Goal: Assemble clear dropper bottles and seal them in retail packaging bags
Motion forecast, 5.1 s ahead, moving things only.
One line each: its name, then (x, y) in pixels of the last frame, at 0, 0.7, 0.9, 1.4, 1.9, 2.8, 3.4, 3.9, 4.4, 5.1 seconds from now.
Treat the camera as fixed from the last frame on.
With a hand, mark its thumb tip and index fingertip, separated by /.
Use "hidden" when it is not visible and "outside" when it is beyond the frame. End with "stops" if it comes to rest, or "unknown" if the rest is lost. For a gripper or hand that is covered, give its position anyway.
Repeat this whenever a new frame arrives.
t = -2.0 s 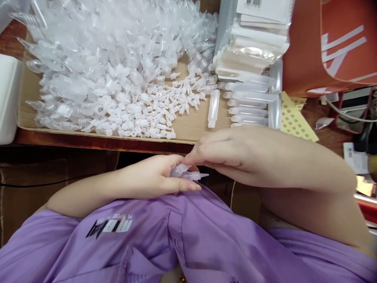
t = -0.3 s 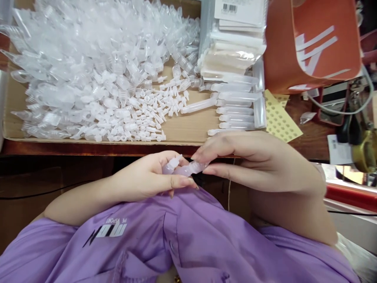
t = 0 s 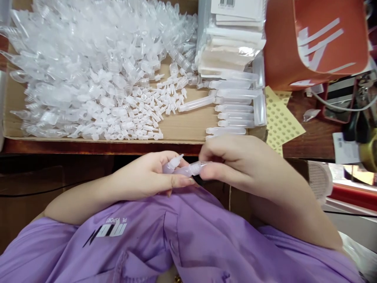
pair of clear dropper bottles: (178, 168) (175, 168) (171, 165) (164, 162) (159, 160) (176, 177) (177, 176) (184, 182) (187, 183) (178, 149)
clear pointed bottle cap: (199, 167) (195, 168) (195, 164) (184, 160) (177, 152) (194, 180) (198, 183) (201, 186) (208, 191) (203, 109)
clear pointed bottle cap: hidden hidden hidden hidden hidden (173, 170) (184, 170) (183, 173) (188, 172) (178, 120)
left hand: (201, 186)/(186, 179) (198, 184)/(178, 177) (193, 182)/(179, 173) (185, 176)/(169, 174) (179, 165)/(176, 169) (192, 191)/(194, 154) (203, 198)/(199, 154) (205, 194)/(200, 158) (211, 198)/(206, 161) (206, 120)/(218, 126)
right hand: (190, 171)/(204, 169) (187, 170)/(188, 166) (185, 173)/(185, 164) (179, 165)/(181, 163) (187, 80)/(181, 90) (167, 163)/(185, 166) (175, 175)/(177, 170) (182, 170)/(183, 174) (189, 176)/(182, 173) (258, 132)/(247, 150)

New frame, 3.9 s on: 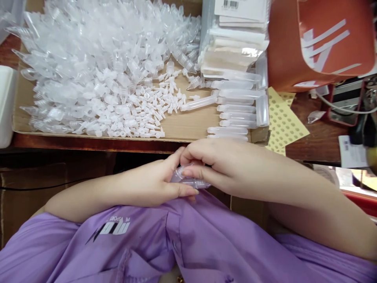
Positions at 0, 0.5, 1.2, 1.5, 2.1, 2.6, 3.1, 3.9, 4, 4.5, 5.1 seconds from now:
pair of clear dropper bottles: (184, 179) (187, 180) (179, 145) (184, 138) (240, 141) (234, 156) (234, 153) (198, 172) (195, 175) (194, 166) (193, 164)
clear pointed bottle cap: (201, 184) (208, 188) (204, 106) (189, 109) (262, 129) (252, 137) (254, 137) hidden hidden hidden hidden
clear pointed bottle cap: (183, 171) (189, 169) (179, 116) (194, 120) (233, 130) (233, 133) (234, 133) hidden hidden hidden hidden
retail bag with printed card: hidden hidden outside outside outside outside hidden (199, 78) (209, 87) (186, 95) (187, 99)
white adhesive backing strip: hidden hidden hidden hidden hidden hidden hidden (232, 156) (231, 164) (212, 159) (200, 169)
left hand: (205, 191)/(200, 156) (211, 195)/(206, 159) (207, 116)/(219, 123) (198, 109)/(213, 118) (289, 161)/(263, 147) outside unknown
right hand: (183, 167)/(184, 171) (189, 173)/(182, 170) (258, 128)/(248, 147) (240, 139)/(230, 134) (213, 186)/(189, 189) (229, 170)/(201, 171) (226, 172)/(200, 171) (204, 192)/(182, 198) (201, 188)/(178, 195) (206, 200)/(179, 156) (188, 183)/(202, 111)

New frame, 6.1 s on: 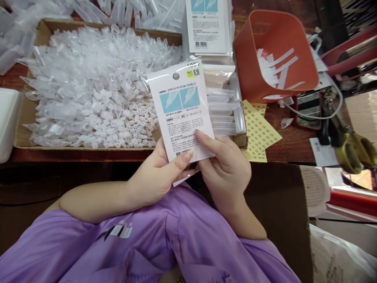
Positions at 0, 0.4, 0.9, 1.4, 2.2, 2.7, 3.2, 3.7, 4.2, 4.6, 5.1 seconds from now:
retail bag with printed card: (182, 115) (183, 117) (190, 119) (184, 127) (180, 131) (184, 141) (182, 144) (184, 140) (194, 141) (195, 140) (196, 143)
white adhesive backing strip: (183, 180) (183, 181) hidden hidden (176, 191) (189, 198) (173, 199) (180, 202) (289, 86) hidden hidden
left hand: (194, 151)/(185, 129) (194, 151)/(187, 132) (201, 160)/(193, 130) (176, 129)/(187, 114) (180, 135)/(191, 128) (181, 172)/(185, 164) (185, 170)/(192, 168) (186, 168)/(193, 164) (182, 170)/(192, 163) (185, 172)/(193, 161) (185, 175)/(190, 174)
right hand: (199, 149)/(196, 130) (194, 151)/(194, 132) (187, 152)/(207, 126) (191, 158)/(207, 134) (184, 173)/(204, 144) (204, 183)/(206, 157) (179, 198)/(174, 196) (183, 203)/(181, 205) (313, 92)/(312, 100) (287, 52)/(293, 62) (196, 180)/(181, 149)

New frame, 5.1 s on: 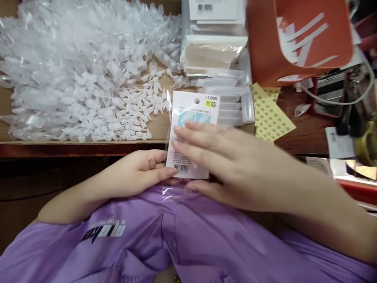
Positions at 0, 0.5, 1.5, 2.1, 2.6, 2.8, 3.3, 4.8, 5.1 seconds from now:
retail bag with printed card: (193, 135) (192, 135) (194, 131) (200, 132) (200, 132) (201, 133) (202, 132) (196, 133) (197, 134)
left hand: (181, 171)/(187, 170) (175, 168)/(186, 167) (182, 166)/(187, 164) (178, 172)/(193, 175) (177, 177)/(191, 181) (175, 174)/(189, 175) (179, 172)/(192, 167) (186, 182)/(191, 168) (177, 160)/(177, 168)
right hand: (193, 177)/(176, 142) (185, 171)/(171, 151) (184, 197)/(176, 199) (178, 164)/(185, 168) (175, 163)/(184, 169) (176, 162)/(183, 167) (179, 168)/(182, 159) (214, 173)/(217, 175) (216, 174)/(218, 175)

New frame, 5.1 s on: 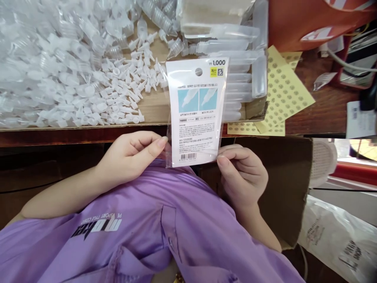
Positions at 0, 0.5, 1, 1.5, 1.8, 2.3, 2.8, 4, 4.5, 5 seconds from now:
retail bag with printed card: (196, 112) (195, 113) (189, 116) (186, 116) (182, 117) (185, 124) (191, 121) hidden hidden hidden
clear dropper bottle body: (183, 75) (183, 75) (183, 75) (183, 75) (183, 75) (183, 75) (183, 75) (183, 75) (185, 88) (189, 107)
left hand: (172, 143)/(173, 153) (173, 140)/(168, 159) (173, 156)/(170, 175) (175, 146)/(169, 164) (172, 147)/(169, 160) (171, 152)/(173, 159) (179, 164)/(181, 137) unknown
right hand: (216, 158)/(219, 159) (213, 159)/(216, 161) (214, 159)/(217, 161) (211, 155)/(213, 159) (205, 153)/(207, 153) (206, 152)/(206, 156) (194, 164)/(194, 158) (293, 140)/(280, 131) (174, 75)/(170, 86) (196, 101)/(194, 46)

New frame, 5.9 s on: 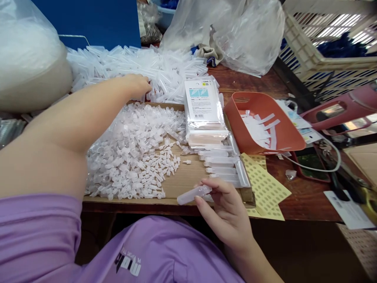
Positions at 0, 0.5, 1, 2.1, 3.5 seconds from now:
clear dropper bottle body: (194, 194) (196, 192) (180, 229) (179, 241) (172, 244)
clear dropper bottle body: hidden hidden (167, 220) (171, 232) (167, 231)
small white nozzle tip: (187, 162) (187, 162) (187, 162) (185, 212) (185, 217)
left hand: (145, 100)/(148, 95) (150, 100)/(146, 93) (180, 240)/(186, 243) (192, 238)/(194, 240) (186, 237)/(193, 243)
right hand: (197, 197)/(201, 182) (201, 196)/(205, 180) (183, 227)/(179, 205) (187, 216)/(188, 211) (166, 196)/(163, 192)

